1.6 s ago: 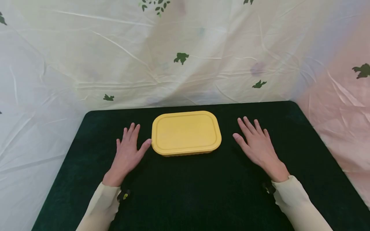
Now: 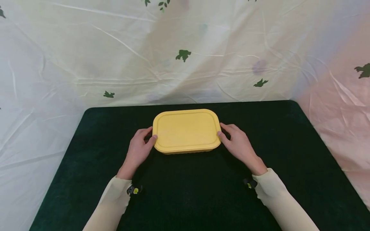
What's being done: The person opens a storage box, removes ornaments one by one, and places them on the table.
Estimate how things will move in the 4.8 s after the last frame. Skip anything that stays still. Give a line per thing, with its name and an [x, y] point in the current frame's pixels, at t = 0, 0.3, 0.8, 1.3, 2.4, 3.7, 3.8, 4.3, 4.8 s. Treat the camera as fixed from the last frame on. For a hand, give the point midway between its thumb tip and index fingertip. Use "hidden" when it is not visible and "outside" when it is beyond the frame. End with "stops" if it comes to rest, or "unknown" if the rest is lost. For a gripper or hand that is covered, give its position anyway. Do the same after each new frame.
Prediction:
yellow box lid: [187, 130] [187, 130] [186, 130] [186, 129] [171, 136] [156, 151] [157, 153] [162, 165] [164, 176]
left hand: [155, 130] [155, 130] [154, 129] [153, 129] [136, 137] [121, 155] [121, 156] [127, 168] [130, 177]
right hand: [219, 128] [219, 128] [219, 127] [220, 127] [208, 133] [191, 149] [193, 150] [199, 164] [202, 178]

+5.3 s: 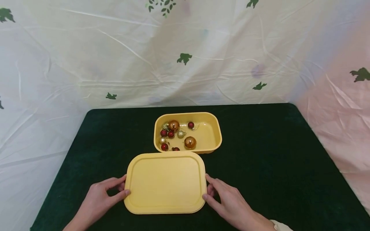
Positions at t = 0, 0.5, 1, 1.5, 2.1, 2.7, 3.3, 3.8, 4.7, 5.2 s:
left hand: [132, 183] [137, 182] [140, 183] [140, 183] [138, 164] [152, 139] unknown
right hand: [203, 186] [206, 186] [206, 184] [206, 184] [209, 175] [207, 152] [199, 138] [193, 135] [187, 139] [188, 141]

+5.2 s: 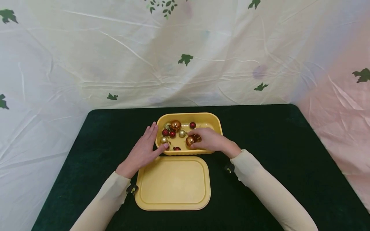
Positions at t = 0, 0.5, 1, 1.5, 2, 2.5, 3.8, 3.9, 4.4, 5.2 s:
large copper ball ornament: [191, 142] [193, 136] [202, 131] [217, 124] [234, 123] [240, 127] [235, 134] stops
right hand: [189, 141] [191, 135] [201, 131] [217, 124] [234, 122] [240, 125] [235, 132] [235, 132] [236, 133] [236, 126]

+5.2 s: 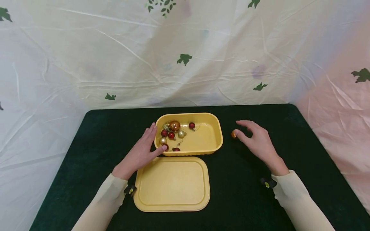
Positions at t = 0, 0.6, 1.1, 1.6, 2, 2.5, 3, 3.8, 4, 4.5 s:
small red ball ornament: [177, 150] [177, 150] [177, 150] [177, 150] [177, 150] [177, 150] [176, 149] [178, 145] [180, 142] [190, 139]
right hand: [236, 126] [214, 127] [194, 133] [181, 138] [175, 142] [174, 145] [175, 149] [177, 143] [180, 141] [190, 138]

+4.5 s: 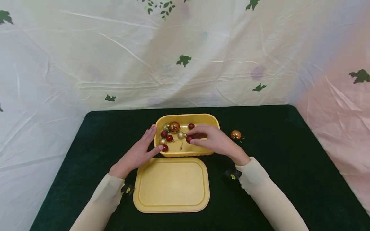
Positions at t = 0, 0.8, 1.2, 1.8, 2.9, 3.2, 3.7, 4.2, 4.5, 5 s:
small red ball ornament: [190, 139] [212, 144] [224, 142] [243, 138] [254, 135] [252, 136] stops
right hand: [189, 138] [213, 143] [225, 140] [245, 136] [256, 134] [254, 134] [251, 136] [251, 136] [251, 136] [253, 135]

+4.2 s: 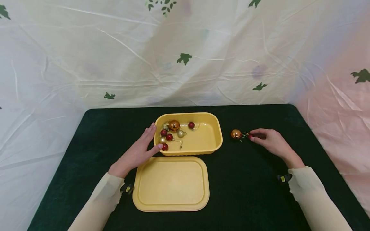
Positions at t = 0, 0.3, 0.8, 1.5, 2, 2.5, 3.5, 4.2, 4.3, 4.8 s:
right hand: [251, 135] [252, 136] [254, 134] [246, 132] [228, 129] [204, 130] [183, 131] [180, 132] stops

